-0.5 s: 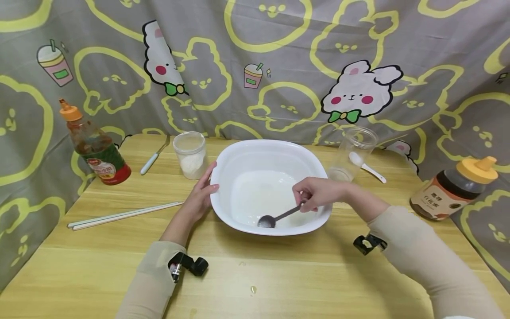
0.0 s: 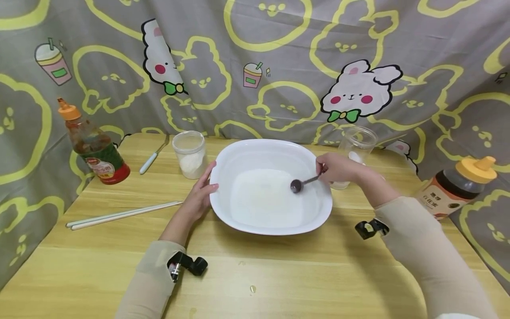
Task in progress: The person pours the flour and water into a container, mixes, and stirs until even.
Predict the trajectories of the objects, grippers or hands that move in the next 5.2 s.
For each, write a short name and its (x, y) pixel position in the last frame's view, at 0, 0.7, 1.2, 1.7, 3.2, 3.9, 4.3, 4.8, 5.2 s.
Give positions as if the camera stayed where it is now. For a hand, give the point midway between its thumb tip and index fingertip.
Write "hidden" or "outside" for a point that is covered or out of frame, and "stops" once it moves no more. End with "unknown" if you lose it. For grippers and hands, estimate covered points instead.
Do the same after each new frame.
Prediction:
dark brown long-handled spoon: (308, 181) (255, 194) (299, 210) (297, 174) (292, 177) (263, 211) (306, 207) (294, 175) (262, 181)
right hand: (321, 179) (270, 195) (317, 201) (310, 175) (303, 178) (281, 207) (324, 199) (304, 176) (274, 184)

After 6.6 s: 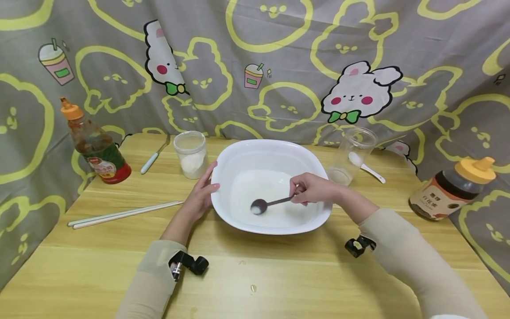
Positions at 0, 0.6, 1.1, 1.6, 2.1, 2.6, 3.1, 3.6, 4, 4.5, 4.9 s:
dark brown long-handled spoon: (276, 202) (285, 186) (292, 200) (276, 185) (295, 201) (272, 186) (294, 202) (280, 176) (266, 198) (297, 180) (267, 181)
right hand: (294, 200) (297, 189) (309, 197) (290, 189) (312, 197) (287, 189) (311, 198) (291, 180) (283, 198) (307, 182) (278, 186)

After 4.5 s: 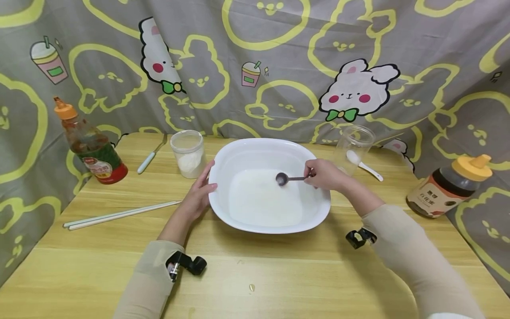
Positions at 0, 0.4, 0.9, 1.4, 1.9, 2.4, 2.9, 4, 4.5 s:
dark brown long-handled spoon: (295, 179) (265, 180) (280, 203) (290, 178) (275, 196) (294, 179) (259, 189) (266, 182) (293, 181)
right hand: (305, 181) (276, 185) (297, 199) (300, 180) (293, 194) (306, 180) (275, 191) (279, 185) (306, 183)

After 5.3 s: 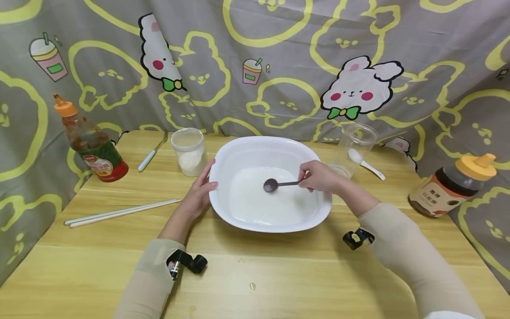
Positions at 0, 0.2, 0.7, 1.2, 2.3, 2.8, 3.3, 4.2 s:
dark brown long-handled spoon: (286, 183) (297, 176) (263, 181) (290, 203) (272, 184) (291, 171) (267, 188) (268, 175)
right hand: (301, 184) (308, 179) (277, 184) (308, 198) (288, 185) (302, 175) (283, 189) (281, 178)

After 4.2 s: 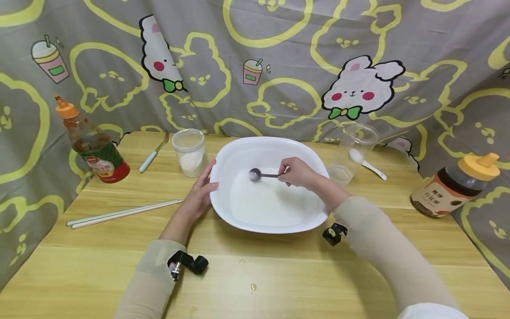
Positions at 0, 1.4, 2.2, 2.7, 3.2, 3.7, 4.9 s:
dark brown long-handled spoon: (269, 175) (265, 187) (288, 175) (269, 200) (290, 179) (263, 195) (264, 197)
right hand: (281, 179) (280, 188) (299, 178) (289, 199) (305, 181) (282, 196) (283, 197)

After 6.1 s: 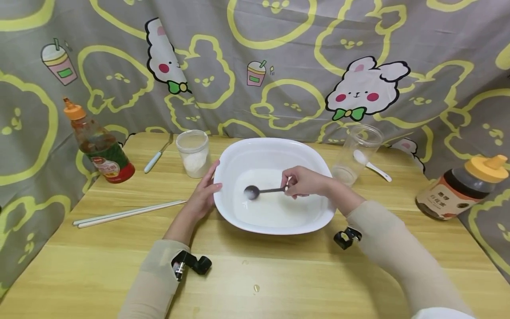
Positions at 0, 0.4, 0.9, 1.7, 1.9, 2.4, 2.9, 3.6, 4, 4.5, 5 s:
dark brown long-handled spoon: (269, 191) (299, 197) (286, 176) (306, 185) (298, 175) (268, 188) (299, 188) (266, 198) (296, 198) (280, 178) (279, 204)
right hand: (287, 192) (318, 195) (299, 180) (322, 186) (311, 178) (284, 191) (313, 190) (284, 200) (314, 195) (293, 181) (298, 200)

